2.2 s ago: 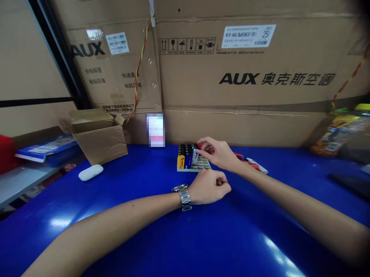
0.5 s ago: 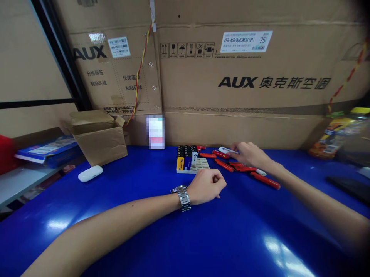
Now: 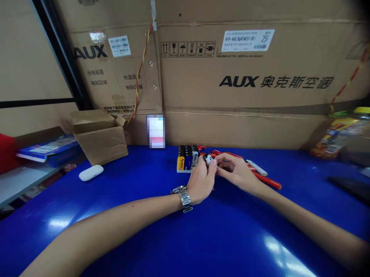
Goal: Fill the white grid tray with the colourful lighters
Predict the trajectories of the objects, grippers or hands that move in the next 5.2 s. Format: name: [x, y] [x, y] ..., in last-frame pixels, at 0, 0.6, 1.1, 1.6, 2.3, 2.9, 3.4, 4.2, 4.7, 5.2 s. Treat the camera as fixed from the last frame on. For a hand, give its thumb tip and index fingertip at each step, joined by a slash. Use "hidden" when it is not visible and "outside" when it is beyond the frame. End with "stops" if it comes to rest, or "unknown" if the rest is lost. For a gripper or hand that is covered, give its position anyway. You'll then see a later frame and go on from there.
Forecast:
white lighter: [209, 160] [210, 163] [212, 171] [211, 168] [211, 169] [211, 168] [218, 165] [195, 160] stops
white lighter: [257, 167] [257, 165] [256, 165] [222, 163] [222, 169] [226, 177] [226, 177] [226, 177] [226, 177] [221, 171]
left hand: [216, 160]/[213, 165] [216, 158]/[217, 169] [222, 171]/[211, 178] [220, 168]/[211, 176] [220, 172]/[211, 177] [225, 173]/[215, 176] [226, 181]/[222, 175] [233, 191]/[220, 193] [233, 192]/[221, 195] [219, 177]/[218, 178]
right hand: [213, 170]/[214, 165] [240, 149]/[240, 156] [251, 161]/[256, 164] [224, 165]/[224, 168] [219, 168]/[218, 172] [221, 161]/[219, 167] [221, 156]/[222, 158] [196, 157]/[196, 150] [199, 158]/[192, 152] [221, 172]/[229, 175]

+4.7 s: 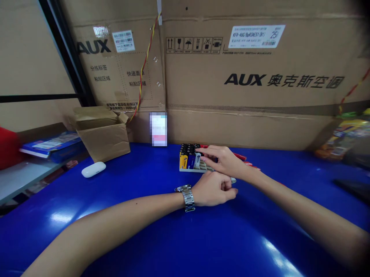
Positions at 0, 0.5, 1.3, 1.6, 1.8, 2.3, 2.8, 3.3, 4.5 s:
white lighter: [232, 179] [225, 171] [214, 161] [211, 163] [214, 167] [215, 169] [216, 170] [217, 169] [203, 159]
left hand: [237, 192]/[225, 195] [223, 177]/[222, 177] [219, 160]/[217, 165] [221, 154]/[217, 173] [228, 163]/[215, 178] [226, 171]/[218, 179] [226, 172]/[217, 179] [229, 173]/[216, 179] [231, 199]/[230, 199]
right hand: [202, 157]/[195, 151] [224, 171]/[232, 175] [222, 177]/[228, 178] [219, 180]/[222, 182] [219, 180]/[219, 179] [220, 181]/[225, 181] [221, 181]/[225, 182] [221, 181]/[224, 182] [207, 156]/[208, 151]

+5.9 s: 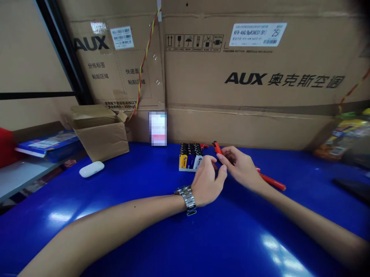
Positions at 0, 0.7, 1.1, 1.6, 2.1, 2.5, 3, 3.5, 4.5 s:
red lighter: [218, 149] [214, 160] [214, 167] [215, 168] [218, 170] [219, 170] [220, 169] [210, 149] [204, 151]
left hand: [224, 167]/[220, 164] [219, 156]/[219, 164] [225, 166]/[218, 176] [226, 167]/[217, 178] [226, 173]/[216, 178] [228, 173]/[217, 179] [228, 179]/[224, 176] [227, 181]/[225, 185] [230, 177]/[223, 186]
right hand: [218, 155]/[219, 155] [225, 160]/[219, 167] [218, 166]/[219, 177] [219, 168]/[221, 178] [218, 170]/[220, 178] [219, 168]/[222, 178] [221, 166]/[221, 166] [213, 144]/[215, 145] [223, 161]/[228, 162]

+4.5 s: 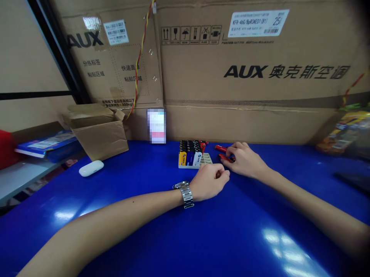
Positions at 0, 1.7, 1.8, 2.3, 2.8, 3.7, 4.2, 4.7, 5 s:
red lighter: [227, 158] [209, 159] [208, 161] [213, 164] [215, 165] [216, 164] [225, 150] [204, 150] [204, 149]
left hand: [229, 172]/[223, 182] [217, 150]/[216, 169] [219, 152]/[215, 171] [221, 164]/[214, 171] [223, 167]/[213, 173] [224, 165]/[216, 172] [226, 173]/[223, 173] [235, 180]/[223, 187] [235, 181]/[224, 187]
right hand: [222, 157]/[228, 158] [218, 175]/[222, 180] [218, 176]/[221, 179] [219, 175]/[224, 179] [222, 176]/[226, 179] [228, 159]/[225, 163] [232, 144]/[233, 144] [209, 145]/[205, 145] [206, 147]/[202, 140]

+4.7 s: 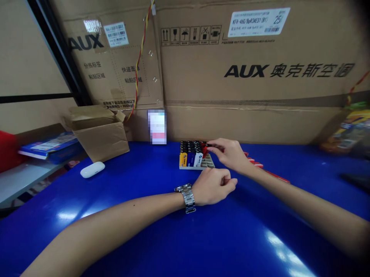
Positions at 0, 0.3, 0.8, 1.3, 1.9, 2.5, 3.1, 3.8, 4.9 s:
red lighter: hidden hidden [223, 149] [219, 133] [220, 135] [219, 152] stops
red lighter: [244, 160] [244, 160] [244, 160] [244, 160] [244, 160] [244, 160] [240, 159] [216, 161] [216, 168]
left hand: [237, 181]/[224, 188] [237, 182]/[225, 189] [236, 182]/[226, 188] [235, 183]/[226, 189] [235, 183]/[226, 189] [236, 183]/[226, 189] [232, 175]/[224, 183] [223, 165]/[221, 161] [226, 173]/[216, 178]
right hand: [209, 146]/[206, 145] [207, 147]/[203, 141] [221, 146]/[225, 146] [218, 136]/[218, 134] [218, 135]/[219, 139] [239, 156]/[234, 158] [233, 161]/[237, 160] [229, 150]/[224, 154] [218, 166]/[214, 166]

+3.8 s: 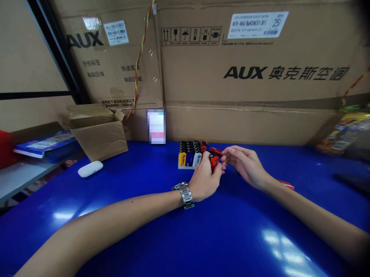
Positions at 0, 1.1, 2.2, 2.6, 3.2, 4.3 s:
red lighter: [214, 161] [214, 167] [214, 167] [214, 167] [216, 167] [205, 152]
left hand: [222, 165]/[219, 161] [225, 173]/[215, 177] [222, 173]/[214, 175] [224, 171]/[215, 176] [225, 175]/[220, 175] [237, 186]/[225, 191]
right hand: [227, 150]/[223, 154] [216, 166]/[213, 166] [217, 166]/[213, 167] [218, 167]/[212, 166] [220, 164]/[220, 164] [209, 148]/[208, 148]

